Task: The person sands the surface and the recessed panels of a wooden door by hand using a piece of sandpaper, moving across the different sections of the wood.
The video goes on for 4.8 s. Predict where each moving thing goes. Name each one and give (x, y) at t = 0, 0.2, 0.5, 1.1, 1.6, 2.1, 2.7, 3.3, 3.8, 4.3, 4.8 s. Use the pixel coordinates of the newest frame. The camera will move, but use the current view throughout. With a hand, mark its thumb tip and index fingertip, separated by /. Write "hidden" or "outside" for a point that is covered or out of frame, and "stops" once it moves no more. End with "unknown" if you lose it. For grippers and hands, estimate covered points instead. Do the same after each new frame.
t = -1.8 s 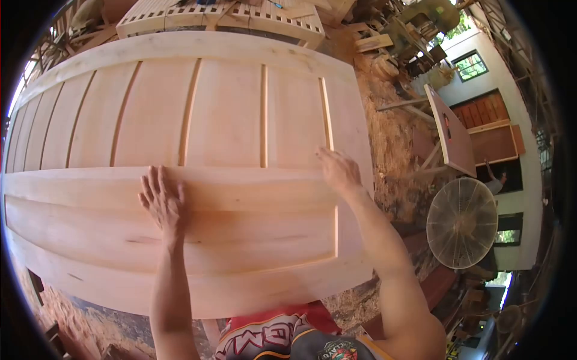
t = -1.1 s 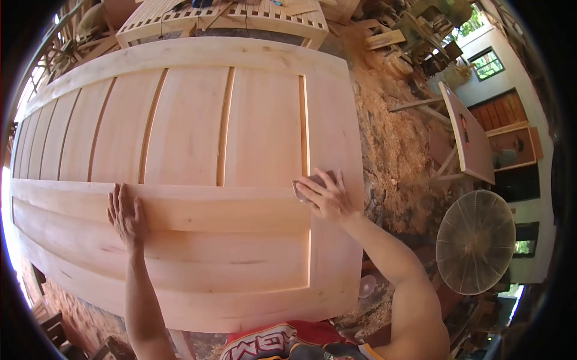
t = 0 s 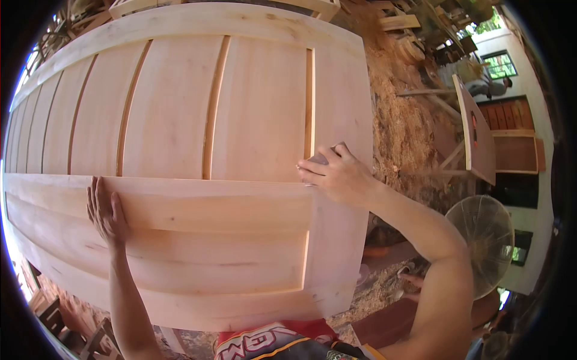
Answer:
folded brown sandpaper: (324, 157) (326, 151) (326, 162) (328, 120) (328, 55) (330, 55) (329, 51) (335, 55) (331, 64) (324, 107) (316, 161)
right hand: (321, 182)/(308, 171) (329, 184)/(314, 177) (326, 185)/(313, 178) (322, 142)/(310, 131) (319, 69)/(311, 61) (316, 63)/(312, 56) (319, 54)/(313, 50) (332, 58)/(322, 54) (331, 78)/(318, 69) (323, 115)/(315, 103) (315, 179)/(307, 166)

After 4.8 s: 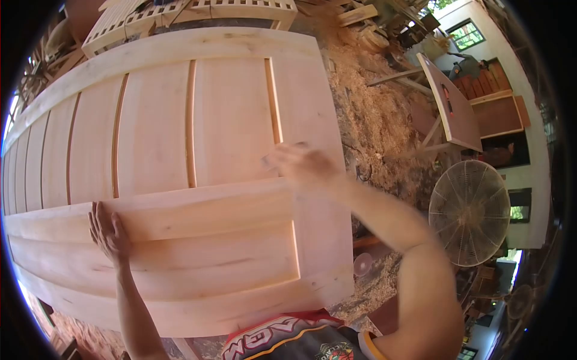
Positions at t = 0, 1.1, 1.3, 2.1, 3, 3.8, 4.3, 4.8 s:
folded brown sandpaper: (285, 155) (159, 189) (200, 189) (257, 172) (184, 186) (93, 202) (63, 205) (40, 215)
left hand: (112, 213)/(97, 202) (163, 197)/(167, 184) (215, 205)/(218, 188) (265, 190)/(271, 174) (189, 201)/(200, 188) (104, 209)/(105, 199) (72, 211)/(72, 201) (49, 216)/(50, 208)
right hand: (287, 171)/(278, 161) (305, 180)/(331, 164) (305, 179)/(329, 162) (307, 179)/(328, 163) (309, 183)/(331, 166) (168, 214)/(196, 195) (175, 209)/(194, 191) (179, 206)/(197, 189)

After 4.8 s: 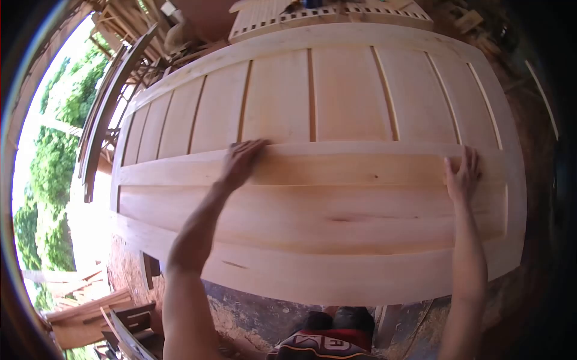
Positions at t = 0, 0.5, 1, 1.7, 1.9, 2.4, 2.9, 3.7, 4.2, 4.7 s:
folded brown sandpaper: (248, 147) (192, 154) (161, 157) (121, 169) (128, 167) (122, 172) (119, 160) (115, 170) (136, 166) (148, 159)
left hand: (266, 150)/(272, 142) (210, 153)/(214, 147) (168, 161)/(170, 153) (129, 166)/(131, 162) (126, 166)/(128, 161) (122, 169)/(125, 165) (110, 177)/(112, 175) unknown
right hand: (449, 159)/(466, 145) (408, 155)/(428, 142) (275, 146)/(288, 130) (297, 154)/(309, 137) (204, 164)/(206, 145) (188, 160)/(192, 145) (118, 168)/(119, 162) (113, 174)/(116, 173) (134, 169)/(135, 164) (145, 160)/(147, 157)

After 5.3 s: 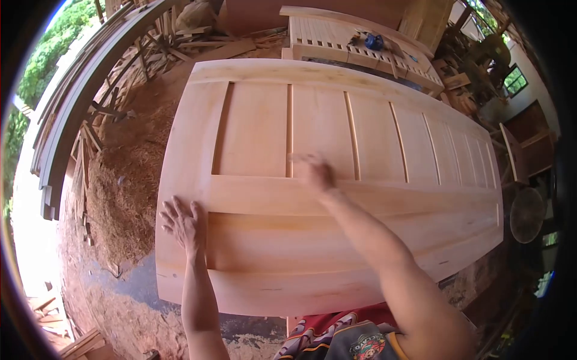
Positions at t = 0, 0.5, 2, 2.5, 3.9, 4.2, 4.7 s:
folded brown sandpaper: (307, 159) (400, 185) (471, 179) (483, 191) (481, 185) (477, 184) (488, 187)
left hand: (192, 205)/(170, 199) (192, 204)/(171, 198) (383, 189)/(380, 181) (388, 187)/(384, 179) (480, 192)/(483, 186) (477, 190)/(479, 186) (491, 192)/(491, 189)
right hand: (303, 167)/(298, 162) (385, 188)/(383, 181) (467, 186)/(465, 181) (481, 191)/(480, 187) (488, 234)/(494, 233) stops

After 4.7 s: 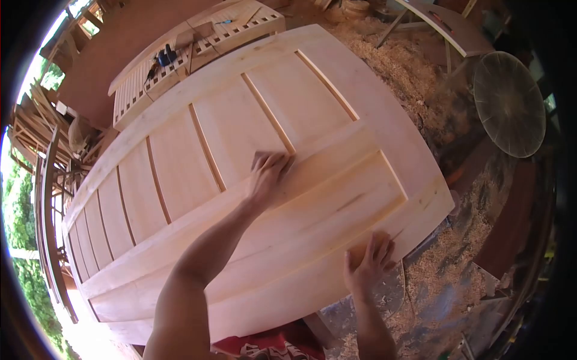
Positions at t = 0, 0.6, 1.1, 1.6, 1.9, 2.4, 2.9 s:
folded brown sandpaper: (270, 161) (338, 119) (320, 176) (319, 219) (167, 284) (172, 277) (215, 275)
left hand: (294, 162)/(298, 151) (352, 129)/(357, 121) (319, 196)/(332, 183) (317, 243)/(327, 226) (186, 292)/(188, 280) (182, 291)/(180, 278) (219, 301)/(226, 290)
right hand: (348, 251)/(375, 231) (348, 254)/(377, 234) (349, 255)/(377, 236) (353, 252)/(377, 235) (354, 250)/(377, 235) (360, 245)/(378, 232) (364, 243)/(382, 230)

